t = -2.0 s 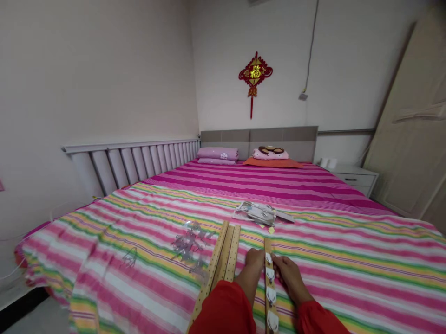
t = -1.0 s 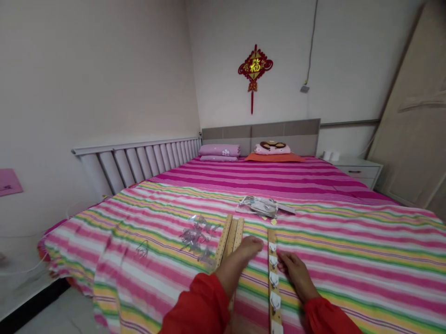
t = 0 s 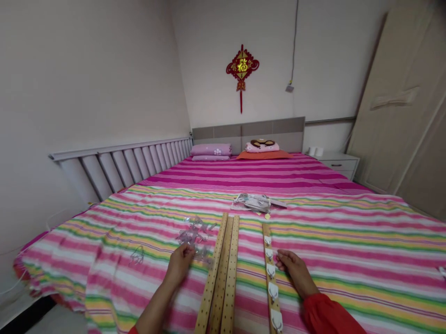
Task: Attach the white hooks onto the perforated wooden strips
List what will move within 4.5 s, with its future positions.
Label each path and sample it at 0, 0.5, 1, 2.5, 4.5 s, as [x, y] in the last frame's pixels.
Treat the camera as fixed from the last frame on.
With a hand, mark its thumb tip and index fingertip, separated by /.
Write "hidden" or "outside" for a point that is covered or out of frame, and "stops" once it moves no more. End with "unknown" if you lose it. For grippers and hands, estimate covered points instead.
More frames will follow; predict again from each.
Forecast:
clear adhesive hook: hidden hidden [191, 240] [226, 248] [266, 230]
right hand: [277, 253]/[278, 252] [278, 254]/[278, 252] [273, 247]/[276, 252] [232, 249]/[235, 251] [271, 229]/[273, 233]

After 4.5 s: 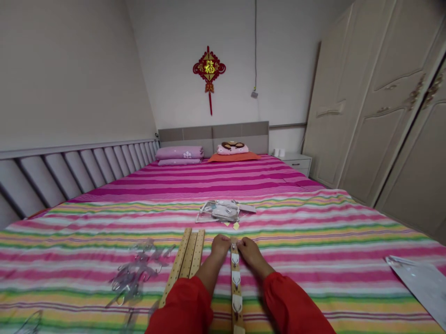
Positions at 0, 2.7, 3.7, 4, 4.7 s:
wooden strip with white hooks: [236, 283] outside outside outside outside
perforated wooden strip: [197, 256] [197, 256] [197, 256] [197, 256] outside
clear adhesive hook: [234, 245] [234, 262] [353, 264] [355, 268] [350, 264]
right hand: [239, 242]/[242, 247] outside outside outside outside

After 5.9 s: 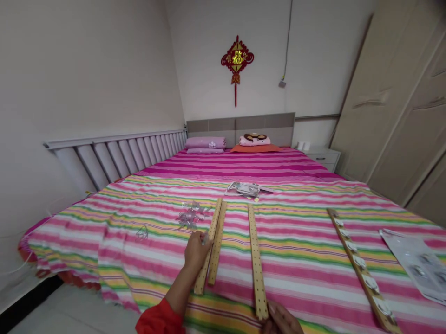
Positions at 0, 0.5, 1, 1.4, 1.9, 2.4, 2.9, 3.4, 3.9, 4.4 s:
clear adhesive hook: hidden [194, 230] [221, 244] [249, 258] [256, 268] [265, 279] [265, 283] [263, 296] stops
left hand: [209, 240]/[205, 239] [198, 231]/[197, 236] [216, 246]/[213, 245] [245, 265]/[242, 261] [253, 276]/[249, 270] [257, 276]/[256, 277] [261, 277]/[256, 276] [260, 287]/[254, 288] [259, 289]/[253, 290] [257, 282]/[252, 289]

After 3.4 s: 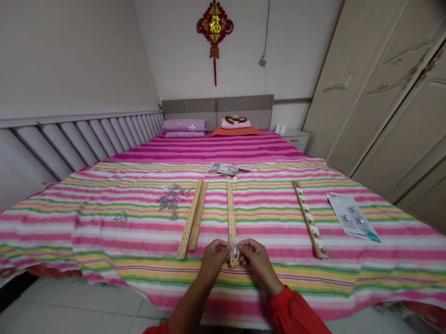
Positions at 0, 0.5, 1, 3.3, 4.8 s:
clear adhesive hook: hidden hidden hidden [181, 215] [234, 223]
left hand: [233, 246]/[228, 248] [232, 248]/[228, 249] [231, 243]/[227, 250] [178, 216]/[171, 226] [232, 219]/[230, 220]
right hand: [237, 244]/[240, 247] [236, 245]/[240, 249] [238, 243]/[240, 251] [244, 235]/[242, 240] [239, 225]/[241, 228]

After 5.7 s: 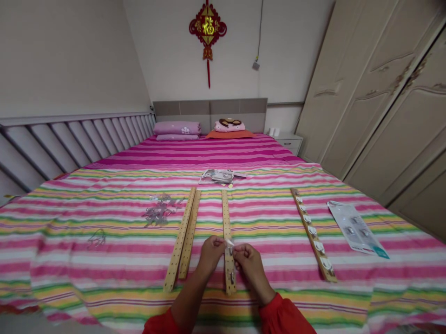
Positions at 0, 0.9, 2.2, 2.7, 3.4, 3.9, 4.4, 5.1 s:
clear adhesive hook: hidden hidden [145, 225] [153, 220] [226, 235] [233, 222] [228, 227] [227, 229]
left hand: [226, 243]/[224, 244] [226, 246]/[227, 240] [148, 226]/[146, 226] [151, 228]/[149, 227] [224, 241]/[221, 240] [220, 221]/[220, 223] [227, 224]/[224, 225] [225, 227]/[223, 227]
right hand: [232, 250]/[237, 251] [232, 252]/[230, 239] [235, 249]/[233, 240] [235, 248]/[233, 241] [231, 237]/[231, 242] [236, 222]/[238, 228] [230, 227]/[233, 231] [230, 228]/[233, 232]

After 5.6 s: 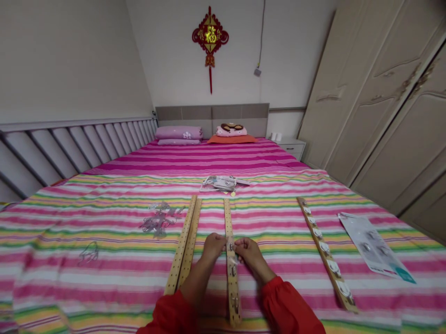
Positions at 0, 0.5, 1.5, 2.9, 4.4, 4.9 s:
clear adhesive hook: [231, 245] [231, 246] [231, 252] [229, 249] [229, 236] [229, 236]
clear adhesive hook: hidden hidden hidden hidden [163, 212] [205, 228]
right hand: [232, 245]/[236, 245] [235, 250]/[239, 248] [235, 258]/[239, 251] [233, 294]/[227, 285] unknown

